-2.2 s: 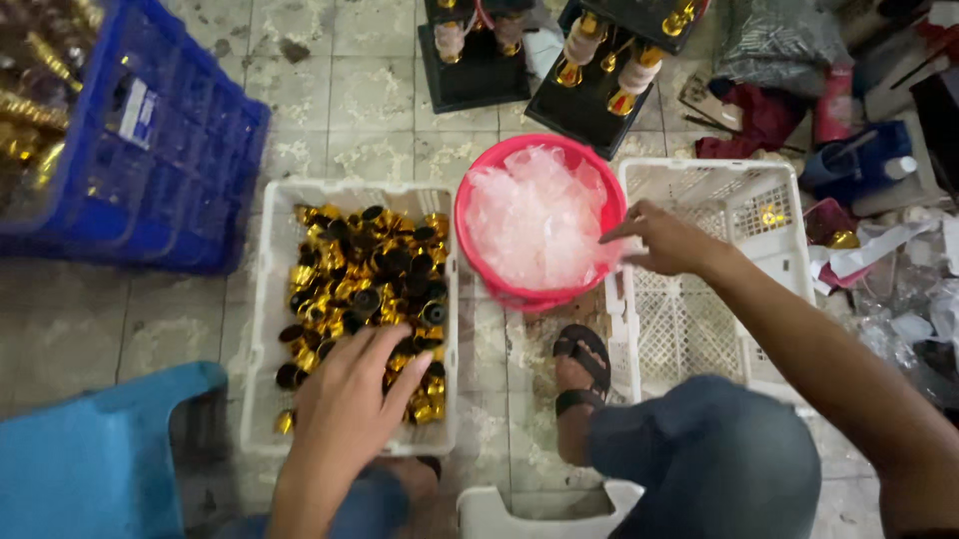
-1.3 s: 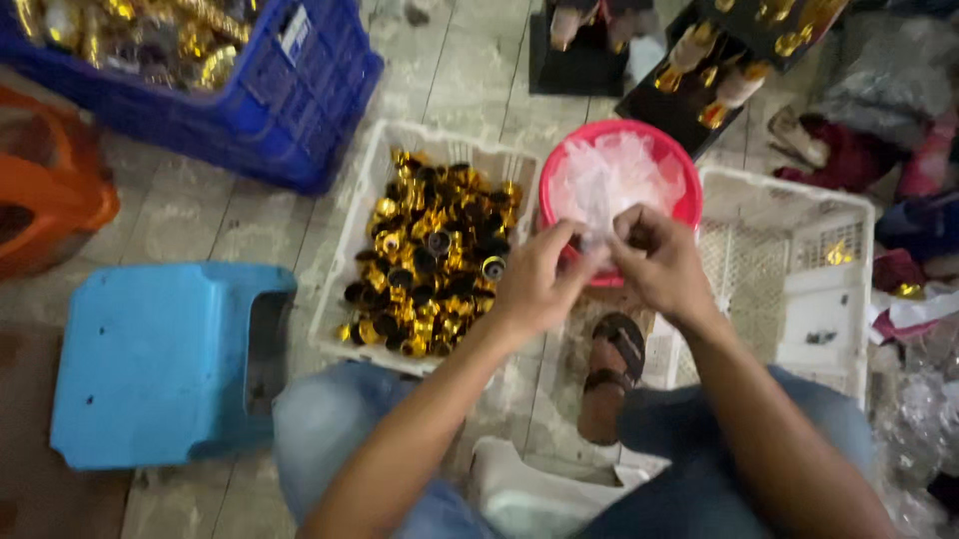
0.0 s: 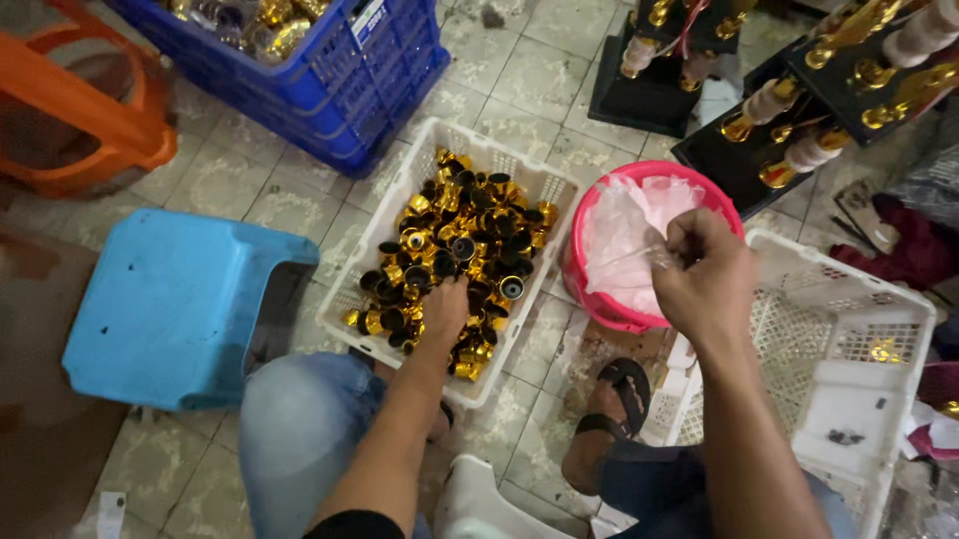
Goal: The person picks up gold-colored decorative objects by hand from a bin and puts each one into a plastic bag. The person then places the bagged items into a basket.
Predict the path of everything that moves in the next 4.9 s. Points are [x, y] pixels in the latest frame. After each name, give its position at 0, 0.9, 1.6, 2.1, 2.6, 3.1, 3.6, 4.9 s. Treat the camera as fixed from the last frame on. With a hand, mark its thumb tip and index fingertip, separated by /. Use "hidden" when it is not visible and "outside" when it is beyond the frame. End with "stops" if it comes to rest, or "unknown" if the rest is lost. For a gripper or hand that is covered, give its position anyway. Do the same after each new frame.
clear plastic bag: [626, 249] [624, 226] [591, 216] [579, 210] [573, 204] [570, 204] [587, 239] [616, 247]
gold and black trophy part: hidden [604, 259] [623, 244] [615, 248] [579, 250] [580, 240] [587, 230] [632, 241]
left hand: [461, 300]/[463, 283] [587, 245]/[598, 247] [592, 257]/[583, 249] [613, 282]/[593, 267] [559, 243]/[561, 249] [563, 230]/[558, 243] [566, 229]/[557, 243] [630, 328]/[613, 305]
right hand: [653, 241]/[671, 247] [636, 247]/[646, 227] [633, 252]/[640, 221] [628, 258]/[643, 233] [599, 259]/[602, 239] [611, 239]/[612, 234] [566, 275]/[628, 217] [650, 240]/[663, 229]

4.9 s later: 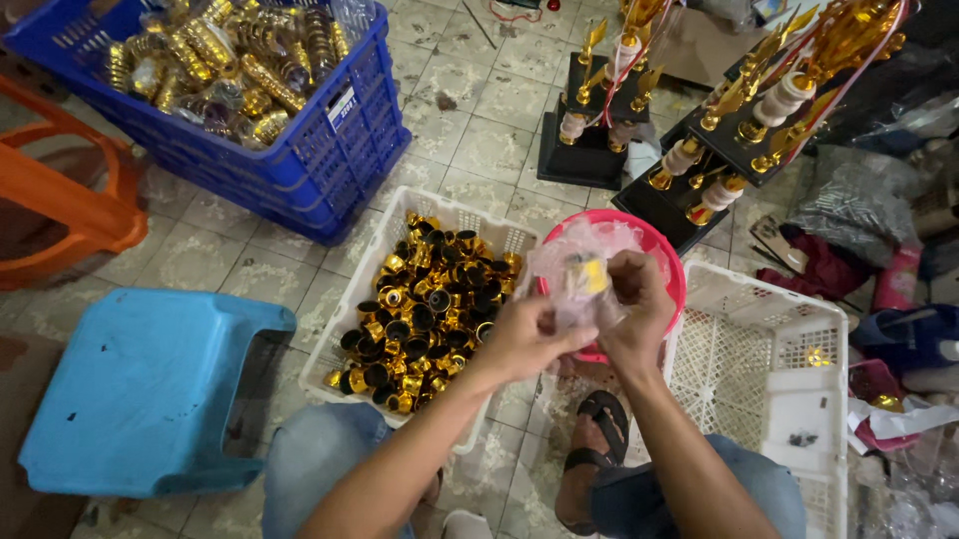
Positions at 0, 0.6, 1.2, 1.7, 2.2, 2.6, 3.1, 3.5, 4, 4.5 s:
clear plastic bag: [575, 281] [541, 286] [555, 300] [552, 272] [542, 287] [549, 285] [556, 285] [560, 289] [663, 269] [698, 353]
gold and black trophy part: [587, 275] [532, 265] [551, 287] [541, 265] [543, 276] [552, 282] [556, 285] [560, 289] [663, 269] [698, 353]
left hand: [597, 347]/[580, 332] [538, 288]/[535, 256] [568, 302]/[562, 284] [538, 263]/[546, 253] [530, 263]/[546, 256] [544, 271]/[552, 269] [546, 299]/[550, 273] [558, 312]/[558, 284] [591, 329]/[581, 290] [531, 326]/[531, 319]
right hand: [602, 274]/[610, 263] [574, 323]/[564, 290] [572, 288]/[568, 270] [555, 303]/[559, 325] [557, 317]/[546, 294] [552, 300]/[577, 279] [564, 297]/[554, 265] [571, 298]/[562, 267] [687, 288]/[673, 251] [704, 359]/[710, 346]

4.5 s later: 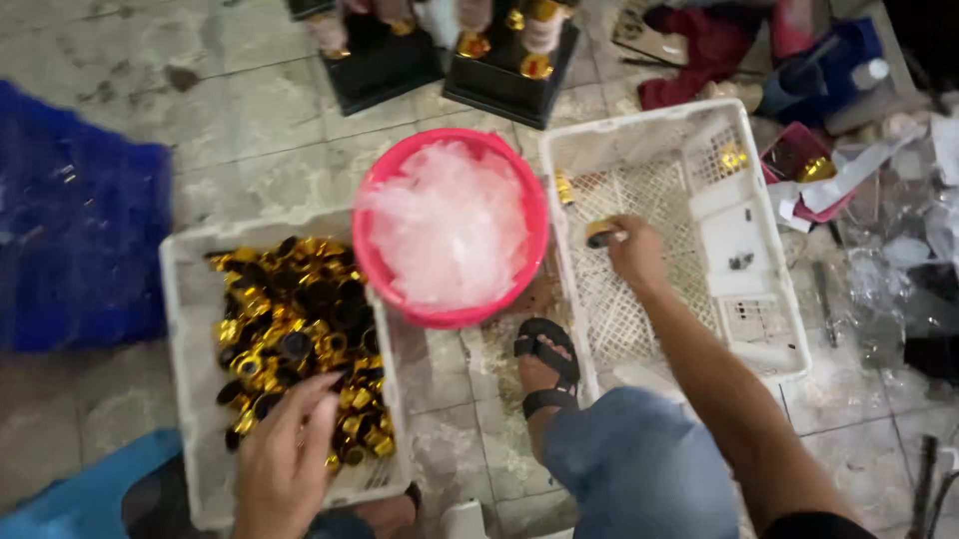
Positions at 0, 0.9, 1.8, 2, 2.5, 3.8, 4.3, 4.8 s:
clear plastic bag: [601, 232] [563, 198] hidden hidden hidden hidden hidden hidden
gold and black trophy part: [601, 232] [563, 198] hidden hidden hidden hidden hidden hidden
clear plastic bag: hidden hidden [401, 269] [301, 318] [208, 354] [214, 351] [242, 337] [269, 323]
gold and black trophy part: hidden hidden hidden hidden hidden [344, 329] [303, 336] [293, 319]
left hand: [328, 403]/[338, 376] [326, 378]/[334, 372] [376, 413]/[352, 376] [306, 401]/[279, 375] [176, 381]/[170, 357] [183, 374]/[180, 360] [252, 353]/[269, 348] [288, 358]/[287, 363]
right hand: [609, 236]/[610, 218] [570, 206]/[571, 217] [425, 295]/[448, 300] [363, 322]/[380, 327] [295, 361]/[319, 361] [352, 333]/[353, 304] [313, 336]/[290, 310] [352, 307]/[356, 303]

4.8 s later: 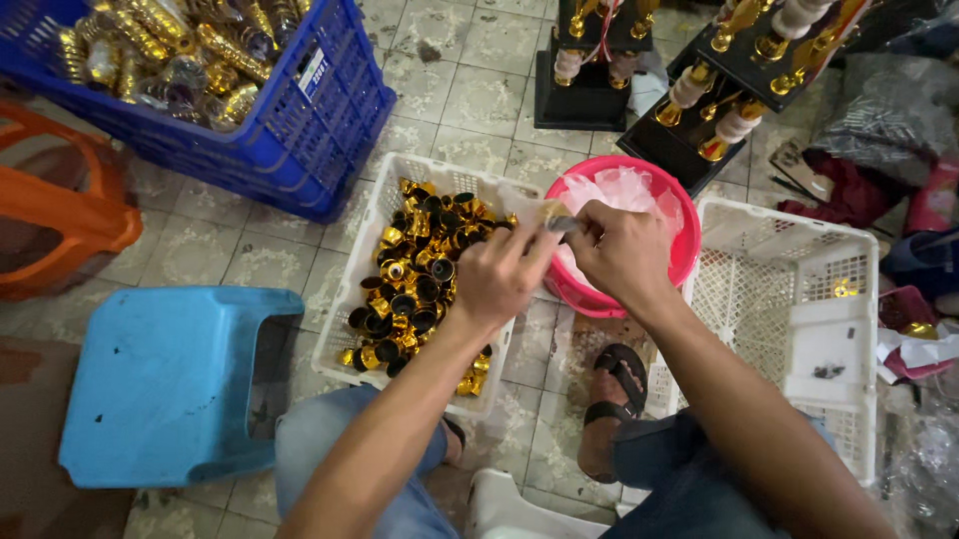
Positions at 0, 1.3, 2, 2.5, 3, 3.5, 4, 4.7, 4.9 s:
clear plastic bag: [535, 214] [544, 232] [565, 234] [573, 246] [562, 241] [564, 263] [555, 259] [540, 241] [543, 232]
gold and black trophy part: [553, 219] [552, 229] [563, 221] [569, 241] [565, 231] [552, 240] [541, 243] [539, 239] [543, 231]
left hand: [561, 234]/[549, 240] [567, 244]/[557, 232] [569, 245]/[557, 264] [551, 230]/[541, 227] [572, 269]/[542, 211] [564, 258]/[565, 225] [557, 268]/[558, 229] [532, 247]/[556, 218] [538, 254]/[557, 205]
right hand: [580, 233]/[583, 232] [577, 230]/[578, 233] [555, 239]/[569, 208] [585, 224]/[580, 222] [581, 226]/[587, 223] [563, 244]/[563, 240] [570, 249]/[558, 252] [549, 242]/[555, 220] [542, 243]/[549, 232]

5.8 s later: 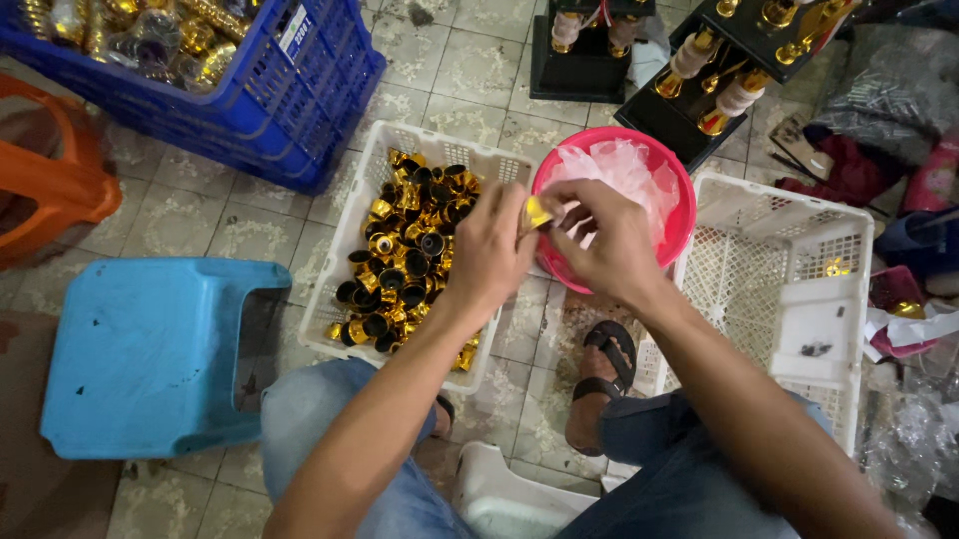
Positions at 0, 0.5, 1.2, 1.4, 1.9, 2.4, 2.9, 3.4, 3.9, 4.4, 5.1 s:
clear plastic bag: [536, 216] [595, 229] [681, 265] [678, 259] [683, 255] hidden hidden hidden hidden hidden hidden
gold and black trophy part: [536, 216] [603, 225] [681, 265] [678, 259] [683, 255] hidden hidden hidden hidden hidden hidden
clear plastic bag: hidden hidden hidden hidden hidden hidden [577, 198] [377, 208] [387, 205] [439, 195] [554, 201]
gold and black trophy part: hidden hidden hidden hidden hidden hidden hidden hidden hidden [488, 246] [564, 225]
left hand: [528, 227]/[531, 211] [612, 271]/[584, 222] unknown
right hand: [552, 229]/[546, 193] [619, 231]/[613, 215] [690, 274]/[687, 275] [684, 269]/[687, 267] [693, 265]/[698, 276] [611, 222]/[610, 201] [595, 191]/[616, 187] [441, 256]/[442, 254] [449, 329]/[439, 322] [495, 239]/[495, 224] [577, 225]/[587, 215]

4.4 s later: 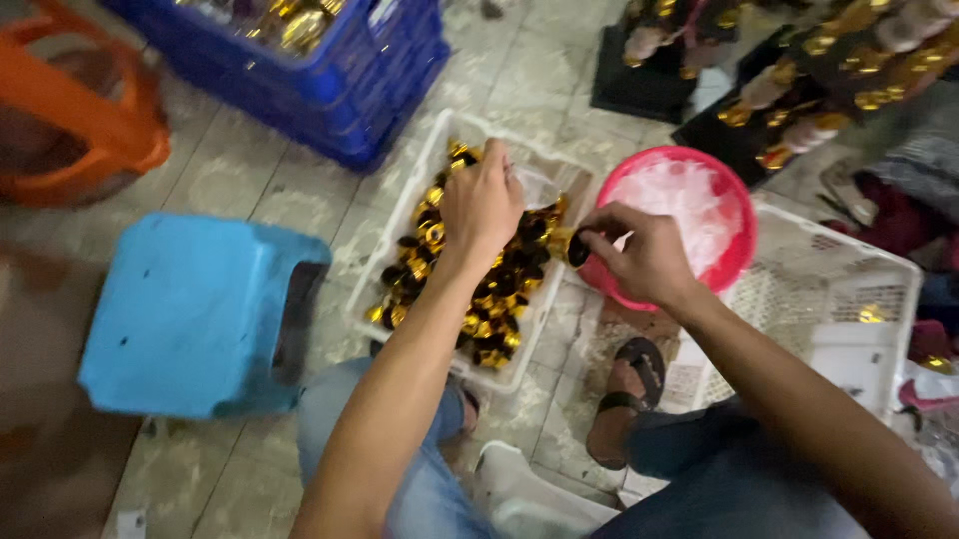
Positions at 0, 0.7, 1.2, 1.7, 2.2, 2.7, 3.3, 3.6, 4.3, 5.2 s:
clear plastic bag: [532, 189] [651, 210] [655, 197] [684, 219] [663, 239] [673, 254] [682, 252] [655, 230] [642, 222] [649, 220]
gold and black trophy part: [569, 246] [649, 235] [665, 203] [696, 193] [636, 216] [651, 230] [664, 213] [620, 206] [634, 221] [648, 220]
left hand: [508, 178]/[505, 167] [656, 214]/[656, 210] [667, 246]/[669, 248] [682, 270]/[658, 272] [675, 246]/[669, 200] [701, 277]/[656, 197] [672, 238]/[655, 198] [657, 222]/[654, 192] [672, 244]/[653, 214] [645, 244]/[643, 215]
right hand: [578, 240]/[580, 225] [663, 237]/[675, 227] [675, 221]/[681, 224] [667, 217]/[689, 206] [647, 230]/[661, 228] [640, 254]/[655, 213] [654, 240]/[655, 235] [660, 233]/[656, 196] [654, 235]/[665, 222] [660, 241]/[662, 213]

